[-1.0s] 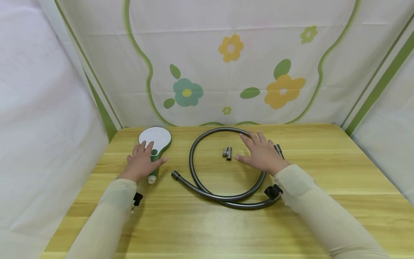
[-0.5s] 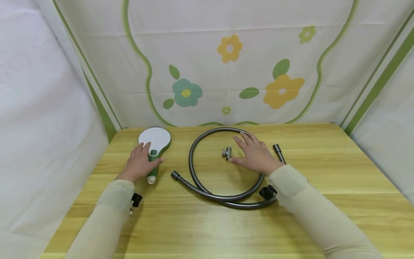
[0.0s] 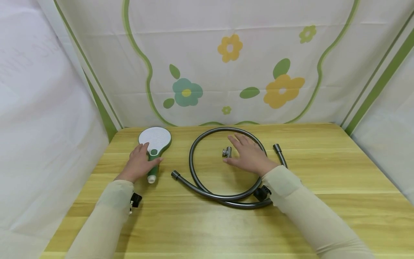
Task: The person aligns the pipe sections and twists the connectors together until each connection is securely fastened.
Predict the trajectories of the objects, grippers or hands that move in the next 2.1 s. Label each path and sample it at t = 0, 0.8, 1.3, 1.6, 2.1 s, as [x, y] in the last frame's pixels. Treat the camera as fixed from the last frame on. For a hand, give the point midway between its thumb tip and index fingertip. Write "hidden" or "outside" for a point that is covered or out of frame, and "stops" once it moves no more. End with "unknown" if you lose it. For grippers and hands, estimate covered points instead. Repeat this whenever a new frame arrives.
right hand: [226, 148] [216, 153] [210, 156] [206, 158] [200, 159]

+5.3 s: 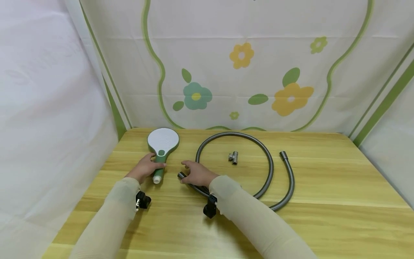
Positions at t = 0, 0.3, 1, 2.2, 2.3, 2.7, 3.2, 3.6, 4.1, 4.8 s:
green and white shower head: [162, 147] [162, 147] [162, 147] [161, 146] [159, 145] [155, 141] [153, 135] [155, 135] [154, 134] [155, 131]
left hand: [158, 160] [158, 161] [159, 160] [159, 160] [158, 160] [159, 158] [158, 152] [160, 151] [161, 149] [163, 145]

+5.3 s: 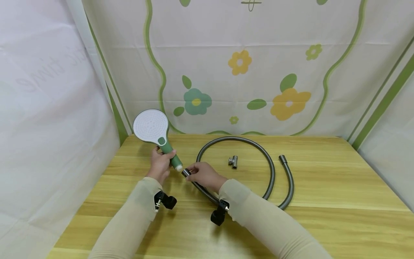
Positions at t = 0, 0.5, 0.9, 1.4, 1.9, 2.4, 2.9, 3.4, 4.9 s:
left hand: [166, 148] [168, 149] [170, 147] [171, 146] [174, 145] [174, 145] stops
right hand: [184, 177] [185, 176] [185, 175] [186, 174] [186, 174] [187, 174] [187, 173] [188, 172] [189, 169]

